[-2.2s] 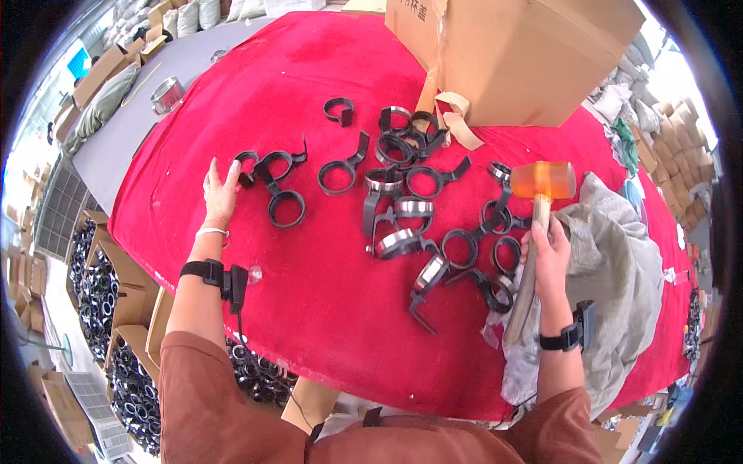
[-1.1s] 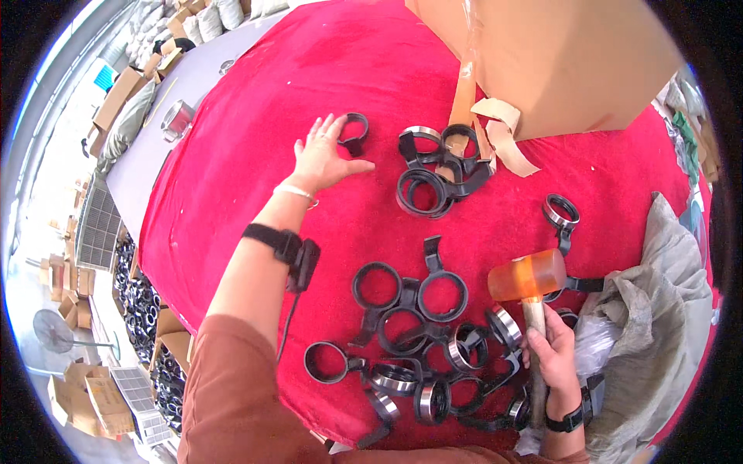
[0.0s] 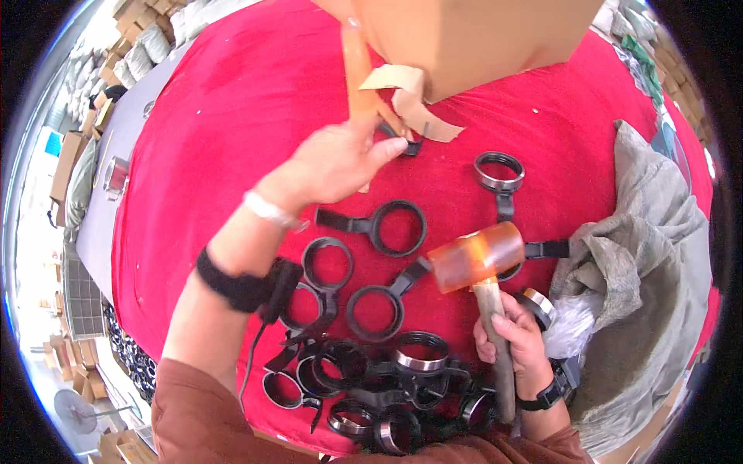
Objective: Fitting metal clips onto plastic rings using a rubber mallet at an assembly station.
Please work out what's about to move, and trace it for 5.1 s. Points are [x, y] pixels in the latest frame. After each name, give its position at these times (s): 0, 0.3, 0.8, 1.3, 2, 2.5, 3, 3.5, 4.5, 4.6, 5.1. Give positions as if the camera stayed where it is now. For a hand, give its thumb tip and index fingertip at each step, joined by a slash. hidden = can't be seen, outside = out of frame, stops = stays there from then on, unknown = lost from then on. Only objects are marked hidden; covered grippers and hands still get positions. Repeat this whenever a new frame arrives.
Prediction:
orange rubber mallet with wooden handle: [484, 282] [510, 305] [583, 304] [567, 408] [389, 443] [367, 437] outside [319, 451] [355, 457] [356, 461] [284, 447]
black plastic ring with metal band: hidden hidden hidden hidden [302, 457] [310, 423] [322, 423] stops
black plastic ring with metal band: [499, 172] [499, 172] [515, 221] [463, 255] stops
black plastic ring with tab: [397, 227] [427, 283] hidden hidden hidden hidden hidden hidden hidden hidden hidden
black plastic ring with tab: [395, 139] [392, 239] [395, 242] [395, 242] hidden hidden hidden hidden hidden hidden hidden
left hand: [393, 144]/[373, 140] [423, 241]/[375, 242] [516, 263]/[487, 250] [130, 313]/[150, 288] outside [304, 436]/[322, 431] [311, 431]/[331, 430] [310, 427]/[329, 426] [322, 434]/[329, 418] [327, 440]/[328, 416] [327, 435]/[327, 427]
right hand: [496, 318]/[480, 290] [535, 355]/[494, 322] [590, 366]/[551, 331] outside/[542, 395] [404, 458]/[396, 447] [372, 456]/[374, 431] outside/[355, 463] [339, 462]/[322, 453] outside/[371, 460] outside [319, 463]/[294, 451]

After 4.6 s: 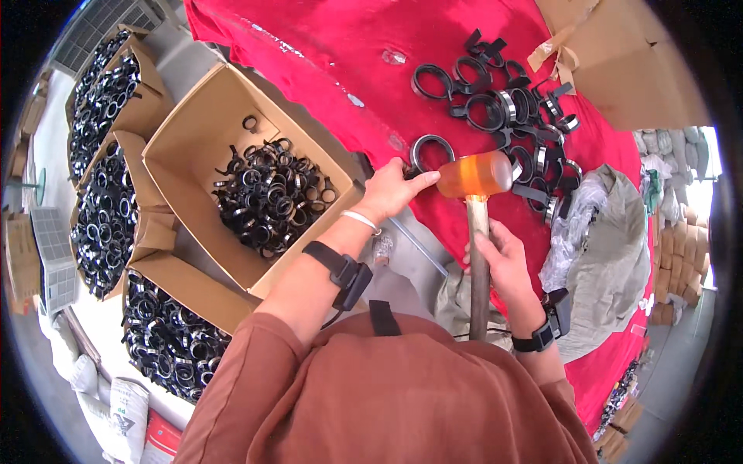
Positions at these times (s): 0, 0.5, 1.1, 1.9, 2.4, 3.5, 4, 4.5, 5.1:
orange rubber mallet with wooden handle: [477, 197] [420, 140] [440, 135] [511, 201] [483, 195] [438, 149] [481, 121] [478, 170] [511, 219]
left hand: [436, 175]/[405, 175] [430, 174]/[404, 182] [428, 174]/[404, 182] [409, 147]/[412, 172] [440, 178]/[398, 168] [435, 180]/[401, 181] [427, 181]/[394, 180] [431, 177]/[398, 175] [444, 126]/[453, 110]
right hand: [474, 238]/[471, 221] [443, 182]/[444, 143] [448, 172]/[454, 143] [496, 249]/[517, 216] [483, 235]/[494, 205] [459, 191]/[458, 156] [490, 159]/[487, 133] [480, 204]/[490, 177] [509, 260]/[517, 230]

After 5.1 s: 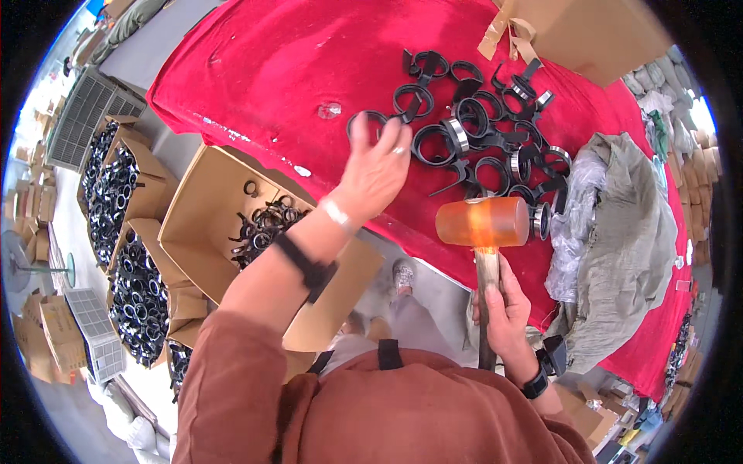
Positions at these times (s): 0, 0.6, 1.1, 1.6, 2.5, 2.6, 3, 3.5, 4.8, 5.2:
orange rubber mallet with wooden handle: [485, 244] [476, 185] [471, 214] [441, 237] [446, 238] [462, 231] [453, 246] [398, 211] [438, 181] [459, 251]
black plastic ring with metal band: [368, 129] [403, 102] [395, 204] [397, 201] [400, 203] [402, 202] [400, 205] [398, 209] [410, 207] [410, 205]
left hand: [392, 166]/[398, 147] [381, 120]/[363, 118] [377, 225]/[380, 238] [380, 217]/[376, 235] [387, 218]/[380, 234] [386, 215]/[379, 232] [400, 228]/[379, 232] [412, 229]/[385, 228] [404, 217]/[387, 231] [386, 204]/[394, 223]
right hand: [489, 289]/[496, 253] [485, 211]/[482, 192] [476, 253]/[483, 222] [456, 282]/[461, 245] [455, 275]/[464, 241] [476, 275]/[481, 241] [463, 289]/[473, 256] [425, 263]/[423, 223] [446, 230]/[448, 198] [460, 292]/[475, 260]

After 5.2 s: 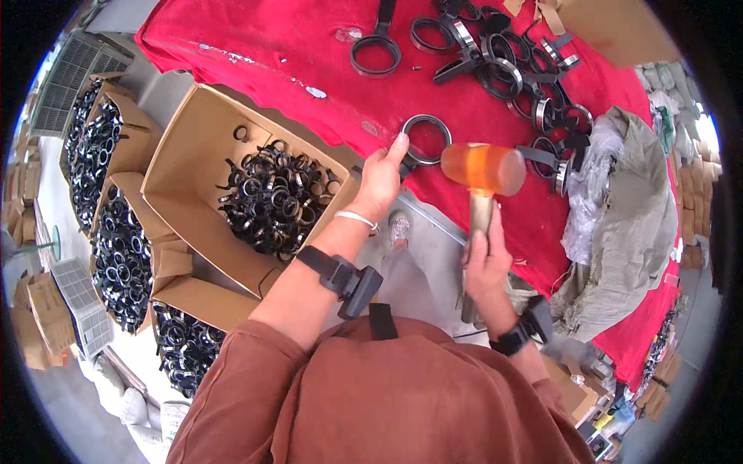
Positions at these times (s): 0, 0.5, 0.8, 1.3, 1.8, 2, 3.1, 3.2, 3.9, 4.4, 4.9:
orange rubber mallet with wooden handle: [482, 189] [497, 192] [494, 194] [522, 176] [459, 156] [462, 165] [424, 41] [469, 61] [456, 81] [468, 129] [540, 172]
black plastic ring with metal band: [425, 139] [359, 157] hidden hidden hidden hidden hidden hidden hidden hidden hidden
black plastic ring with metal band: [375, 56] [375, 56] [375, 56] [427, 65] [391, 119] [394, 118] [408, 130] stops
left hand: [402, 133]/[406, 158] [335, 158]/[338, 174] [341, 49]/[305, 36] [376, 92]/[372, 73] [372, 152]/[375, 160] [379, 130]/[367, 153] [390, 138]/[381, 158] [392, 141]/[381, 159] [394, 143]/[385, 156] [391, 141]/[381, 155] [384, 135]/[390, 154]
right hand: [482, 234]/[499, 201] [498, 233]/[507, 200] [499, 237]/[507, 204] [522, 222]/[529, 189] [465, 207]/[477, 176] [465, 216]/[478, 186] [449, 122]/[455, 72] [476, 134]/[486, 87] [474, 127]/[477, 98] [471, 171]/[476, 157] [498, 210]/[519, 169]

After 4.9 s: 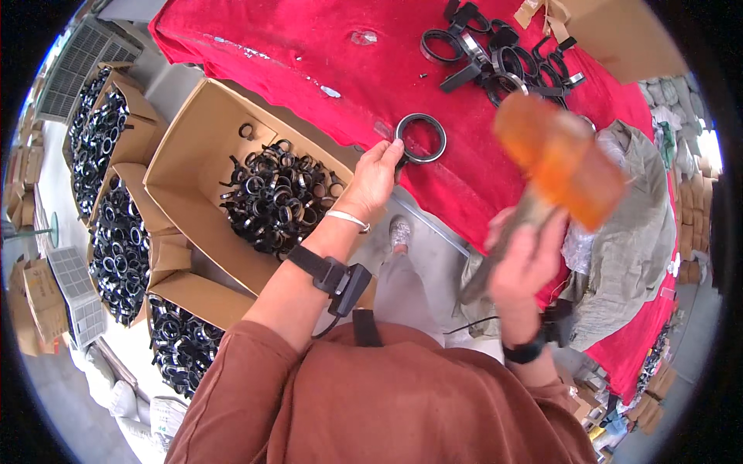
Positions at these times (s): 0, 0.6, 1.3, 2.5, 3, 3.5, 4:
orange rubber mallet with wooden handle: [548, 183] [467, 197] [421, 148] [524, 177] [533, 192] [505, 176] [495, 69]
black plastic ring with metal band: [420, 138] [420, 130] [409, 146] [296, 170] hidden hidden hidden
black plastic ring with metal band: [442, 46] [442, 46] [442, 46] [442, 46] [483, 10] [420, 139] [424, 136]
left hand: [396, 141]/[400, 160] [399, 133]/[398, 158] [431, 161]/[402, 160] [306, 176]/[276, 157] [483, 45]/[453, 45] [406, 164]/[399, 182] [407, 142]/[398, 172]
right hand: [506, 219]/[528, 180] [473, 228]/[491, 197] [438, 185]/[441, 136] [523, 208]/[530, 177] [533, 221]/[536, 193] [499, 214]/[512, 181] [484, 104]/[492, 76]

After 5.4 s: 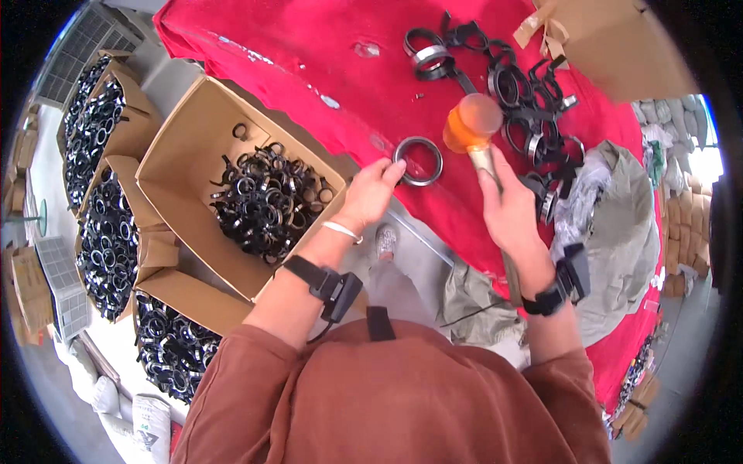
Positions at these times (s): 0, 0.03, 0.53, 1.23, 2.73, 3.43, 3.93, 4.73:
orange rubber mallet with wooden handle: [478, 144] [477, 134] [493, 116] [460, 221] [476, 147] [467, 210] [478, 167] [455, 151]
black plastic ring with metal band: [418, 161] [415, 161] [411, 157] [421, 157] [417, 156] [424, 155] [422, 157] [400, 169]
left hand: [399, 165]/[394, 179] [397, 164]/[392, 179] [388, 159]/[386, 177] [398, 156]/[405, 177] [421, 182]/[396, 181] [400, 148]/[408, 175] [430, 176]/[390, 175] [398, 189]/[371, 191]
right hand: [482, 172]/[491, 144] [484, 167]/[491, 140] [497, 157]/[499, 126] [464, 256]/[475, 230] [481, 209]/[488, 180] [464, 268]/[482, 236] [486, 237]/[500, 197] [472, 212]/[477, 179]

